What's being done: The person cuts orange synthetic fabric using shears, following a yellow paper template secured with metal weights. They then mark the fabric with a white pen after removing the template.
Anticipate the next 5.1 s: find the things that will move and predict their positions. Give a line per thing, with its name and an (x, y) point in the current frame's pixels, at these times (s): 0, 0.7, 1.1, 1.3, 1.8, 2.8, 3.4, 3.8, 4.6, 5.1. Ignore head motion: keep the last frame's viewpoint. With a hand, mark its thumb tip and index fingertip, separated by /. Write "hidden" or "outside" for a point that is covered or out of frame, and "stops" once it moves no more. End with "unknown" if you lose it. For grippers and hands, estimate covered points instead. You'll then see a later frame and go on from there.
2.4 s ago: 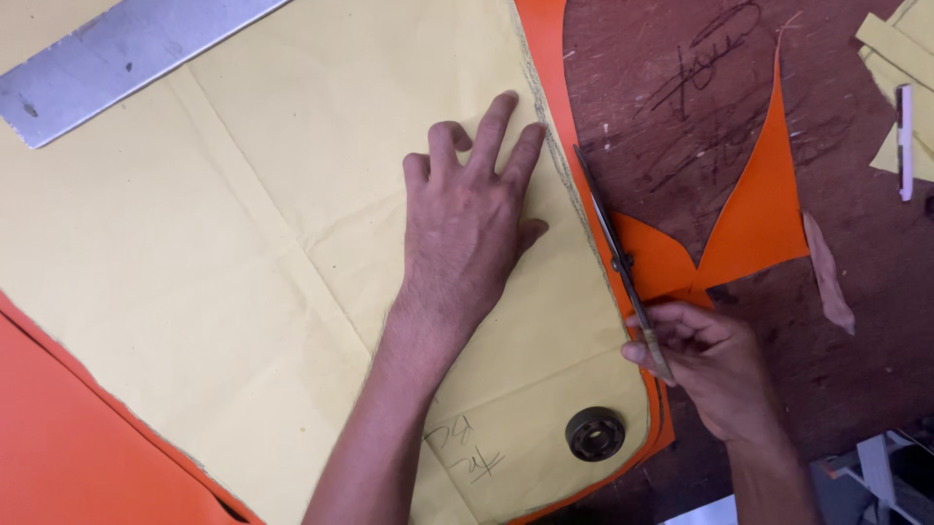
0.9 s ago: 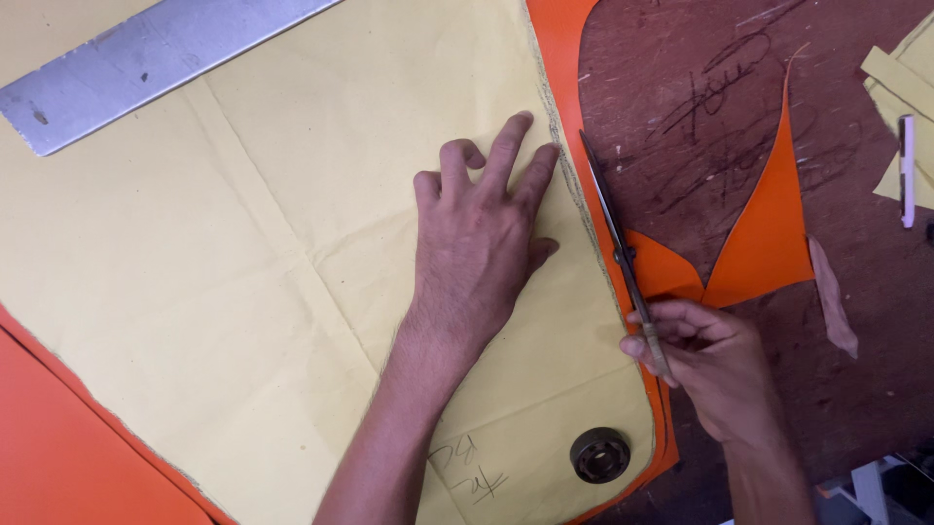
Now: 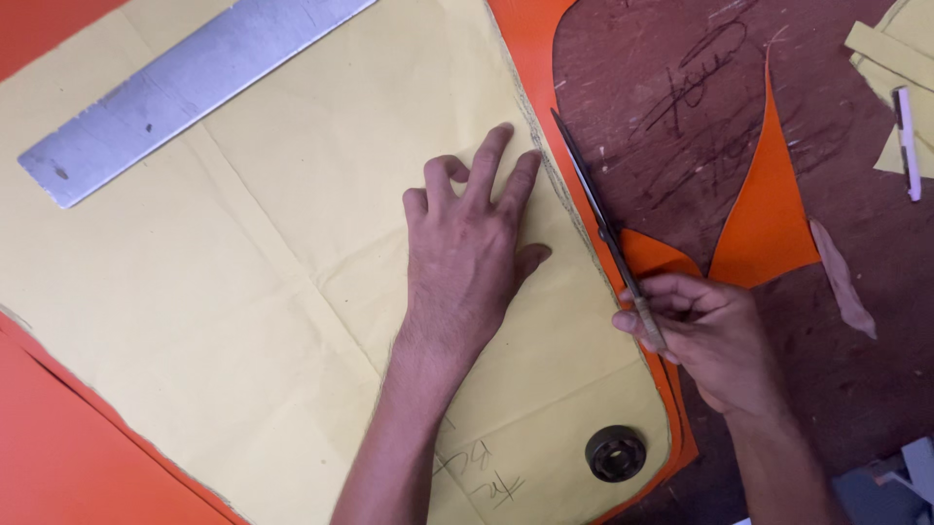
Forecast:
large metal shears: (609, 235) (607, 233) (607, 229) (605, 226) (598, 211) (583, 183) (576, 152) (572, 137) (556, 109) (553, 110)
left hand: (537, 266)/(527, 158) (514, 154)/(486, 27) (516, 154)/(485, 29) (517, 155)/(484, 27) (518, 160)/(479, 33) (521, 165)/(480, 43) (523, 167)/(484, 38) (523, 167)/(484, 37) (522, 170)/(482, 41) (521, 175)/(484, 50)
right hand: (623, 322)/(624, 297) (623, 319)/(624, 295) (623, 314)/(623, 291) (619, 310)/(622, 288) (613, 295)/(612, 277) (597, 261)/(599, 249) (589, 231)/(594, 222) (585, 215)/(587, 209) (568, 186)/(570, 181) (564, 187)/(567, 185)

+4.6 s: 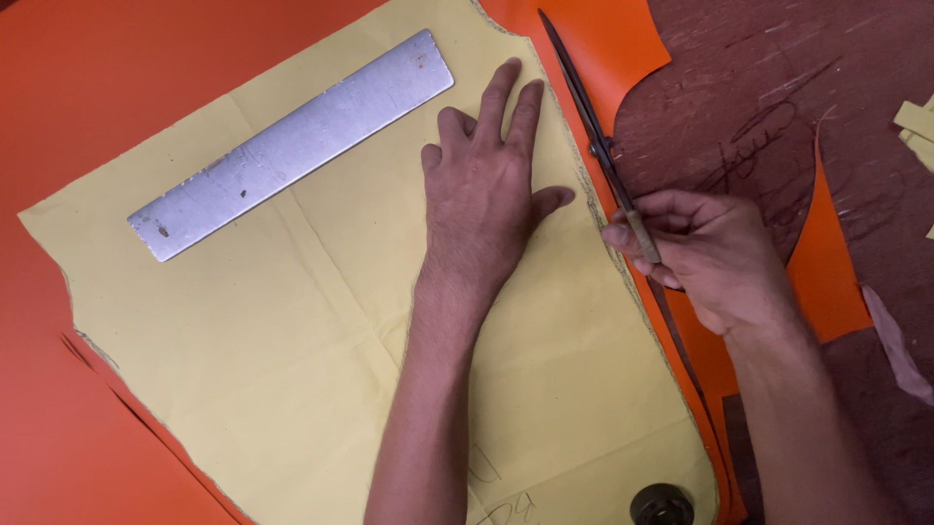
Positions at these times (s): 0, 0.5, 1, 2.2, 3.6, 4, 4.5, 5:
large metal shears: (601, 147) (598, 149) (666, 110) (659, 80) (633, 102) (629, 89) (617, 98) (605, 106)
left hand: (563, 208)/(526, 82) (562, 213)/(528, 90) (559, 230)/(520, 82) (562, 226)/(525, 71) (560, 219)/(522, 65) stops
right hand: (612, 229)/(614, 220) (608, 230)/(611, 225) (735, 173)/(727, 161) (746, 127)/(741, 113) (699, 148)/(682, 142) (695, 136)/(682, 132) (685, 153)/(667, 146) (665, 170)/(649, 162)

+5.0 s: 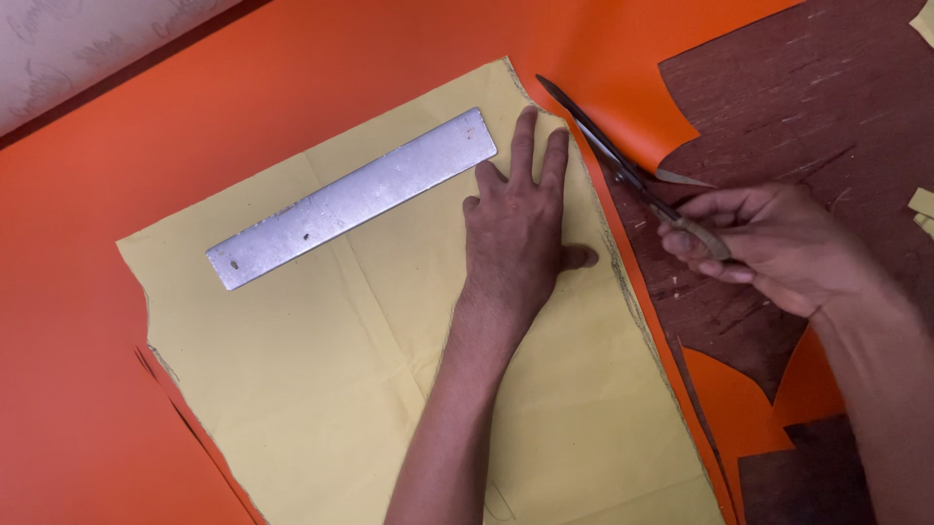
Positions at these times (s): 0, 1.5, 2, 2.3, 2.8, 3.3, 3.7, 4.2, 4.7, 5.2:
large metal shears: (630, 172) (597, 141) (594, 141) (595, 134) (656, 52) outside outside outside outside outside
left hand: (586, 271)/(551, 132) (593, 275)/(563, 133) (595, 279)/(565, 140) (597, 277)/(564, 138) (609, 252)/(551, 114) (584, 198)/(563, 111) (579, 187)/(550, 99) (587, 184)/(556, 81) (589, 197)/(557, 79) (596, 160)/(558, 79)
right hand: (687, 234)/(673, 225) (620, 214)/(628, 217) (619, 211)/(626, 214) (621, 202)/(625, 205) (735, 94)/(729, 93) outside outside outside outside outside

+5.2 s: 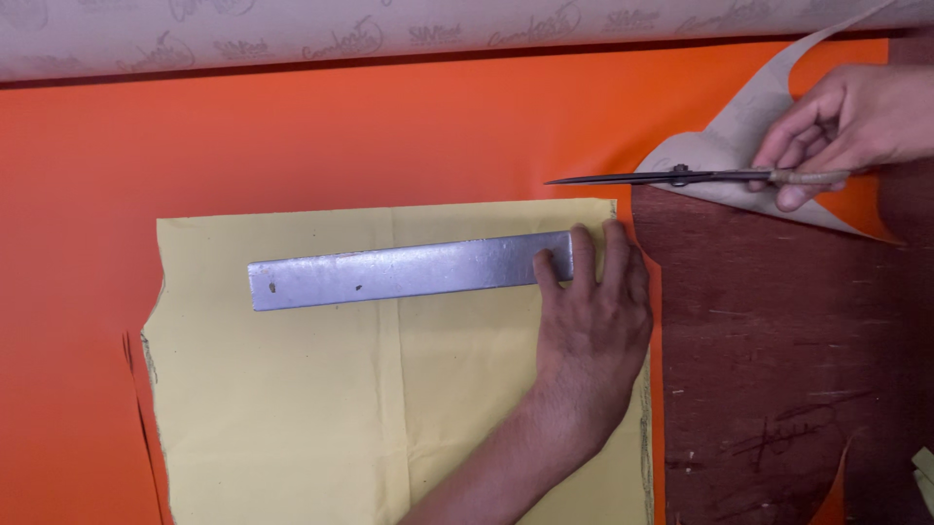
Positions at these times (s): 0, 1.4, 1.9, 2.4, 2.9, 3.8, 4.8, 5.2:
large metal shears: (680, 176) (637, 164) (614, 160) (623, 154) (585, 147) (594, 146) (516, 147) (478, 147)
left hand: (618, 320)/(619, 246) (514, 317)/(471, 206) (513, 312)/(465, 207) (515, 310)/(470, 201) (521, 306)/(467, 197) (430, 274)/(346, 201) (430, 266)/(351, 197) (435, 264)/(353, 196)
right hand: (779, 194)/(762, 174) (739, 186)/(715, 166) (706, 183)/(696, 164) (714, 177)/(704, 154) (672, 173)/(665, 150) (665, 176)/(658, 154) (593, 172)/(590, 149) (555, 173)/(556, 151)

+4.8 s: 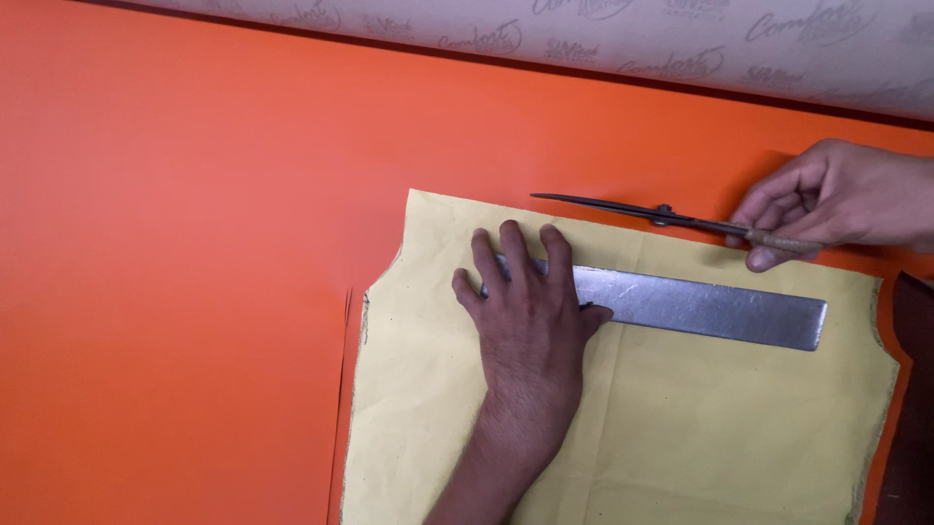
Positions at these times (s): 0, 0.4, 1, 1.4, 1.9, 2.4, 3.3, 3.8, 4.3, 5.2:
large metal shears: (664, 216) (633, 207) (652, 190) (602, 179) (579, 173) (587, 164) (709, 337) outside (193, 499) (181, 386)
orange fabric sheet: (168, 277) (168, 277) (168, 277) (168, 277) (168, 277) (168, 277) outside outside outside (3, 197)
left hand: (600, 314)/(546, 230) (608, 314)/(552, 230) (514, 268)/(488, 218) (517, 274)/(489, 217) (515, 290)/(492, 224) (513, 280)/(491, 219) (314, 389)/(262, 341) (213, 403)/(200, 373) (219, 359)/(222, 329) (218, 336)/(246, 319)
right hand: (750, 259)/(741, 237) (719, 253)/(714, 230) (744, 238)/(733, 213) (686, 224)/(681, 201) (661, 218)/(659, 196) (668, 212)/(665, 188) (765, 461)/(752, 417) outside outside (87, 427)/(85, 430)

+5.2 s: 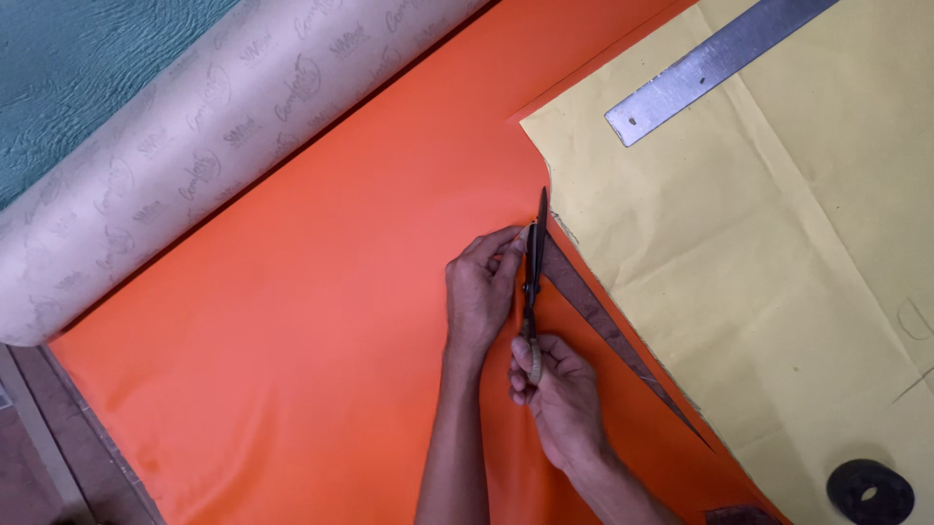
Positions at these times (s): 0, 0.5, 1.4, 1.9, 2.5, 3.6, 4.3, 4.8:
large metal shears: (531, 287) (523, 286) (527, 282) (529, 280) (535, 274) (561, 272) (586, 261) (586, 254)
left hand: (519, 241)/(517, 229) (518, 241)/(519, 230) (519, 242)/(523, 231) (521, 241)/(524, 230) (521, 245)/(524, 233) (524, 255)/(528, 244) (536, 261)/(534, 248) (532, 266)/(529, 252)
right hand: (520, 342)/(520, 353) (502, 340)/(503, 352) (503, 338)/(502, 346) (506, 334)/(507, 342) (513, 330)/(515, 337) (550, 329)/(555, 330) (593, 319)/(600, 319) (598, 310)/(605, 309)

